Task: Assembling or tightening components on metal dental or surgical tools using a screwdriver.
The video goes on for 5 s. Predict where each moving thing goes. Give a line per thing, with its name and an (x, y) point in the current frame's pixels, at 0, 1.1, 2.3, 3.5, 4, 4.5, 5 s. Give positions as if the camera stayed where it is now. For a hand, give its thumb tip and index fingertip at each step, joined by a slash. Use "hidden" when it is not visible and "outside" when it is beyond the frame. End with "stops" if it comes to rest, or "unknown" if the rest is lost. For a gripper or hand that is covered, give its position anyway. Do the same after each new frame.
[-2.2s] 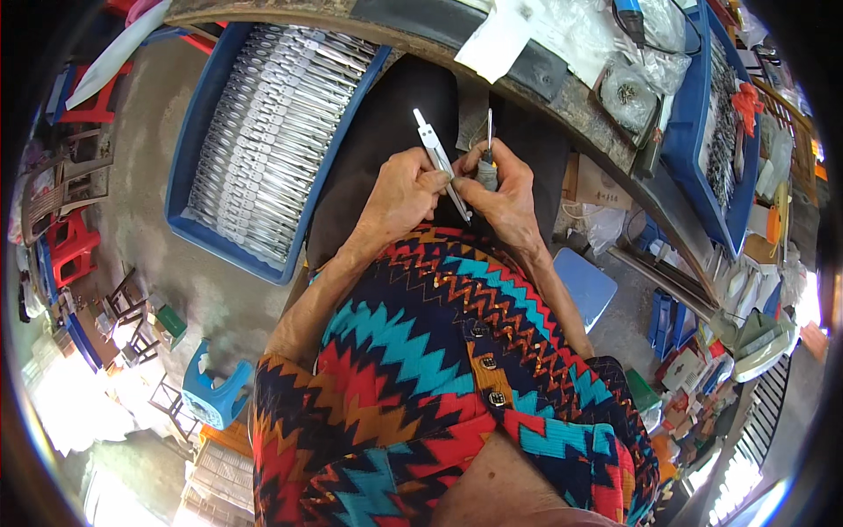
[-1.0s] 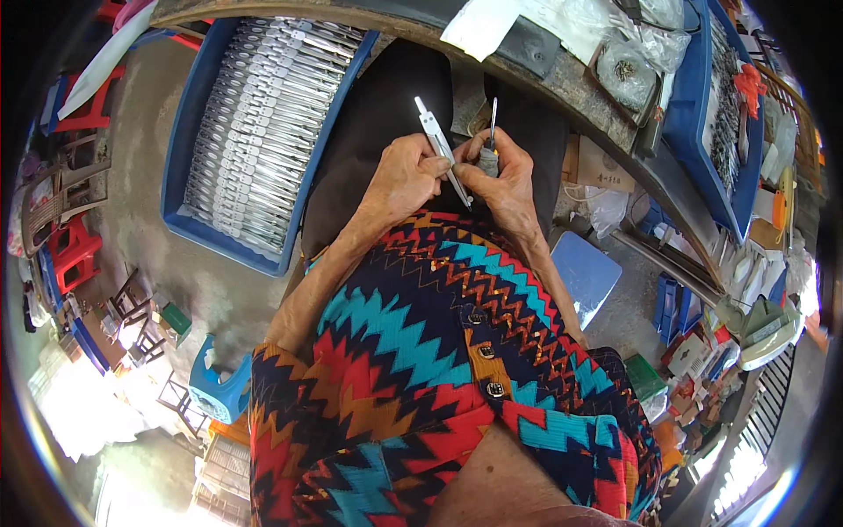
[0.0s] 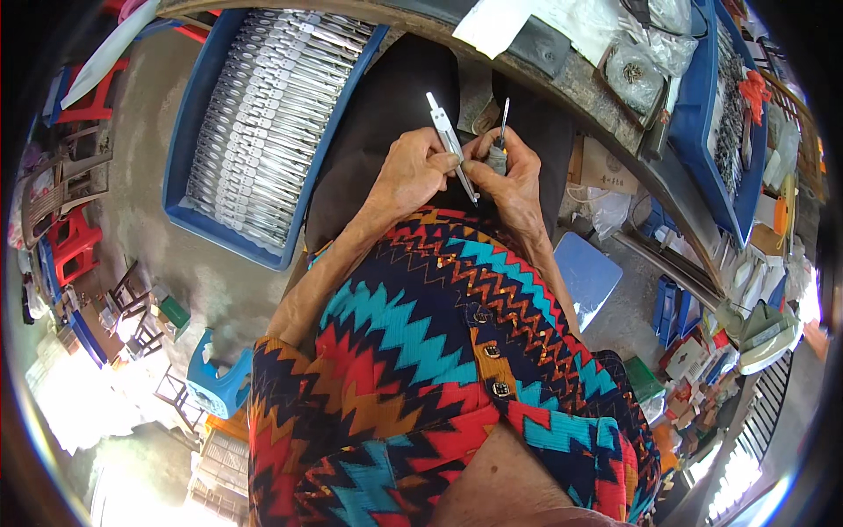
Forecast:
small screwdriver with grey wrapped handle: (499, 148) (486, 161) (478, 187) (476, 197) (485, 170) (472, 168) (472, 164)
silver metal compass-like tool: (450, 145) (436, 141) (431, 136) (448, 146) (391, 126) (252, 104) (240, 75)
left hand: (453, 156)/(447, 165) (437, 121)/(436, 128) (432, 119)/(424, 128) (449, 131)/(440, 137) (382, 108)/(369, 99) (242, 112)/(245, 109) (247, 90)/(244, 89)
right hand: (468, 163)/(481, 158) (462, 170)/(461, 174) (457, 188)/(464, 181) (458, 193)/(470, 202) (463, 176)/(465, 188) (454, 174)/(461, 187) (454, 172)/(459, 183)

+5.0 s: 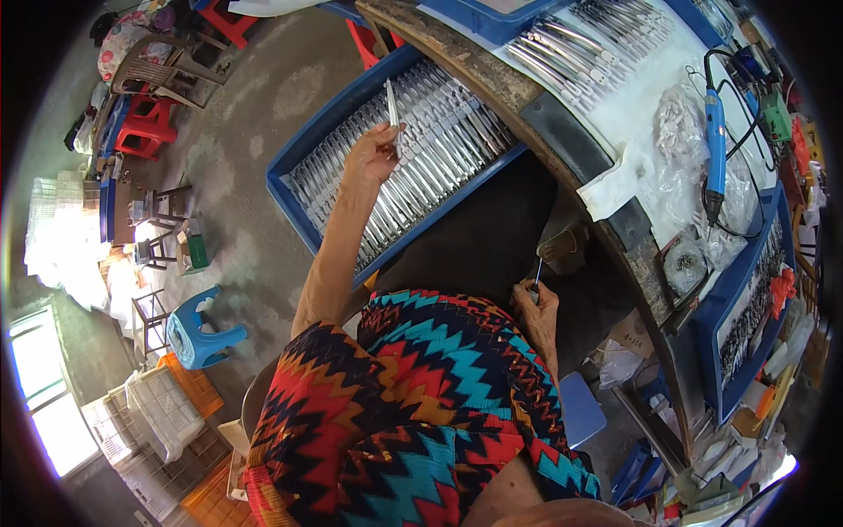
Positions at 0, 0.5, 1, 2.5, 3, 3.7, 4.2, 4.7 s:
silver metal compass-like tool: hidden hidden hidden (575, 83) (575, 83) (586, 92) (630, 158) (591, 221)
left hand: (392, 128)/(388, 123) (400, 110)/(396, 113) (401, 105)/(398, 110) (501, 93)/(507, 81) (577, 95)/(594, 90) (571, 78)/(595, 73) (596, 154)/(608, 138) (582, 224)/(587, 210)
right hand: (519, 287)/(518, 297) (518, 288)/(518, 296) (519, 287)/(518, 296) (509, 293)/(508, 298) (508, 288)/(507, 294) (509, 290)/(509, 296) (509, 300)/(514, 279) (511, 297)/(514, 278)

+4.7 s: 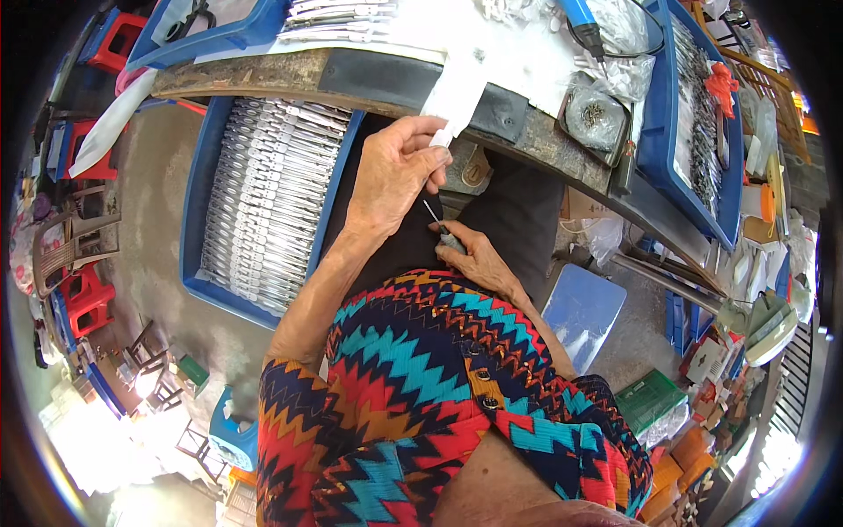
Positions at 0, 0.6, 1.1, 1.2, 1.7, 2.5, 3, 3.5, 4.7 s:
small screwdriver with grey wrapped handle: (445, 235) (448, 233) (492, 214) (504, 196) (501, 197) (491, 188) (465, 247) (464, 238) (489, 178)
silver metal compass-like tool: (432, 148) (433, 155) (439, 185) (451, 196) (470, 213) (462, 197) (427, 146) (431, 142) (436, 130)
left hand: (445, 148)/(447, 129) (438, 148)/(452, 144) (445, 173)/(450, 166) (455, 185)/(458, 173) (475, 210)/(470, 185) (467, 197)/(464, 169) (436, 141)/(444, 142) (443, 140)/(447, 139) (440, 133)/(442, 134)
right hand: (439, 250)/(433, 230) (440, 244)/(432, 225) (480, 220)/(473, 215) (494, 193)/(481, 182) (504, 181)/(479, 186) (494, 171)/(469, 167) (458, 256)/(445, 242) (459, 251)/(456, 229) (486, 190)/(483, 168)

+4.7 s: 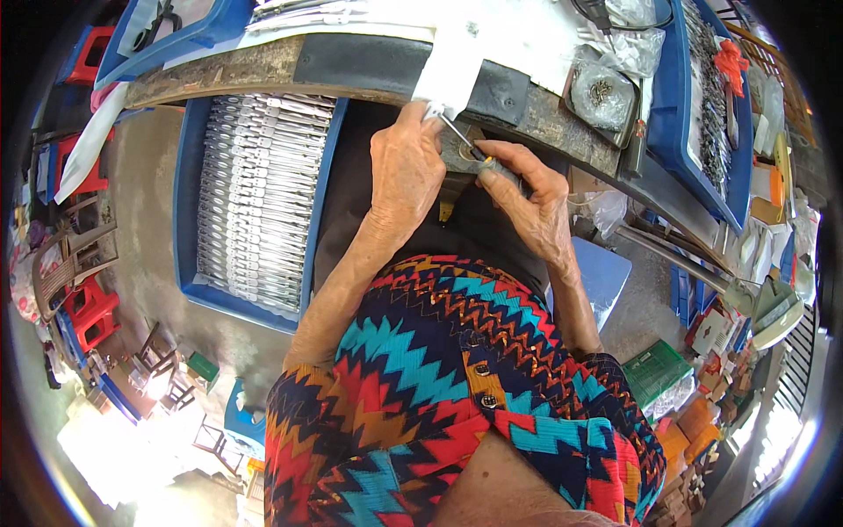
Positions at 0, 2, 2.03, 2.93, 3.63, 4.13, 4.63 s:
small screwdriver with grey wrapped handle: (490, 165) (474, 152) (473, 152) (482, 163) stops
right hand: (487, 178)/(483, 153) (481, 170)/(474, 154) (482, 169)/(474, 154) (478, 180)/(470, 146) (478, 177)/(470, 145) (475, 176)/(465, 139) (500, 155)/(464, 137)

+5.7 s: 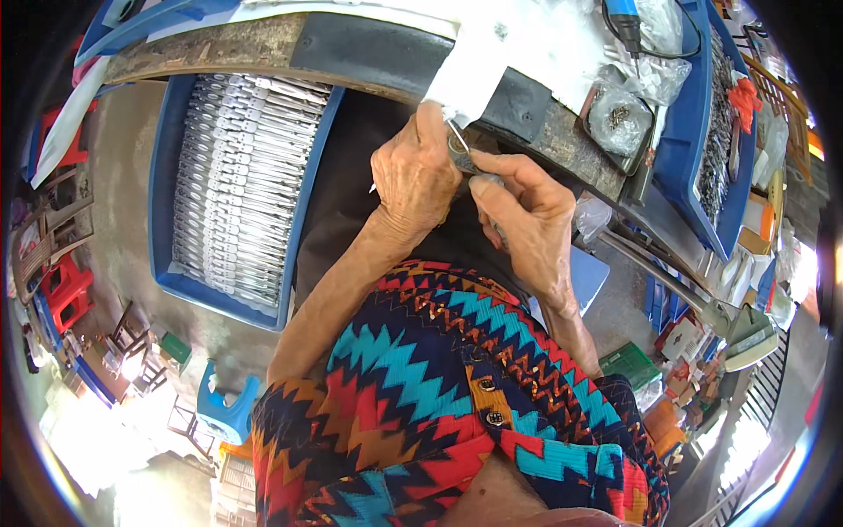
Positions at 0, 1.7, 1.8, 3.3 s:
right hand: (478, 186)/(473, 166) (483, 179)/(468, 157) (483, 178)/(468, 156) (478, 176)/(477, 146)

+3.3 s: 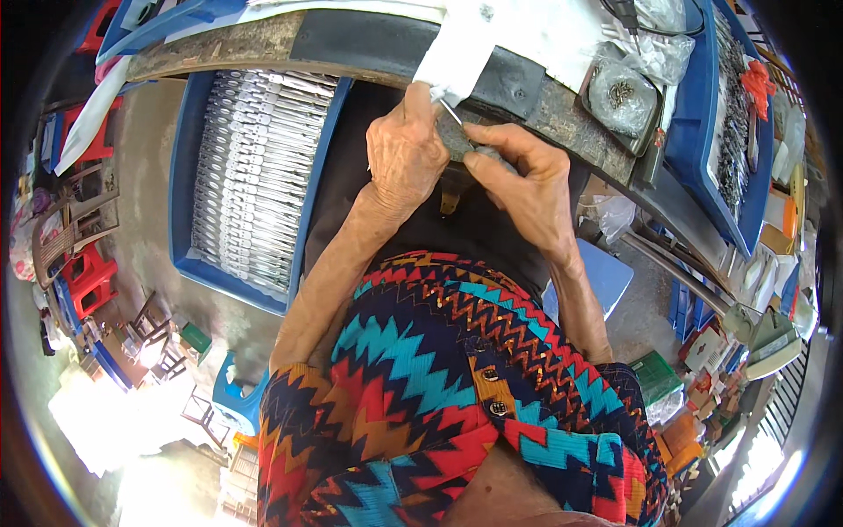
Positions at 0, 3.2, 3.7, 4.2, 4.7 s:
small screwdriver with grey wrapped handle: (479, 148) hidden (473, 216) (467, 210) (463, 210)
silver metal compass-like tool: (435, 103) (256, 163) (252, 142) (268, 139) (270, 133)
left hand: (431, 112)/(428, 102) (260, 160)/(269, 166) (256, 140)/(258, 142) (268, 133)/(262, 135) (273, 138)/(260, 142)

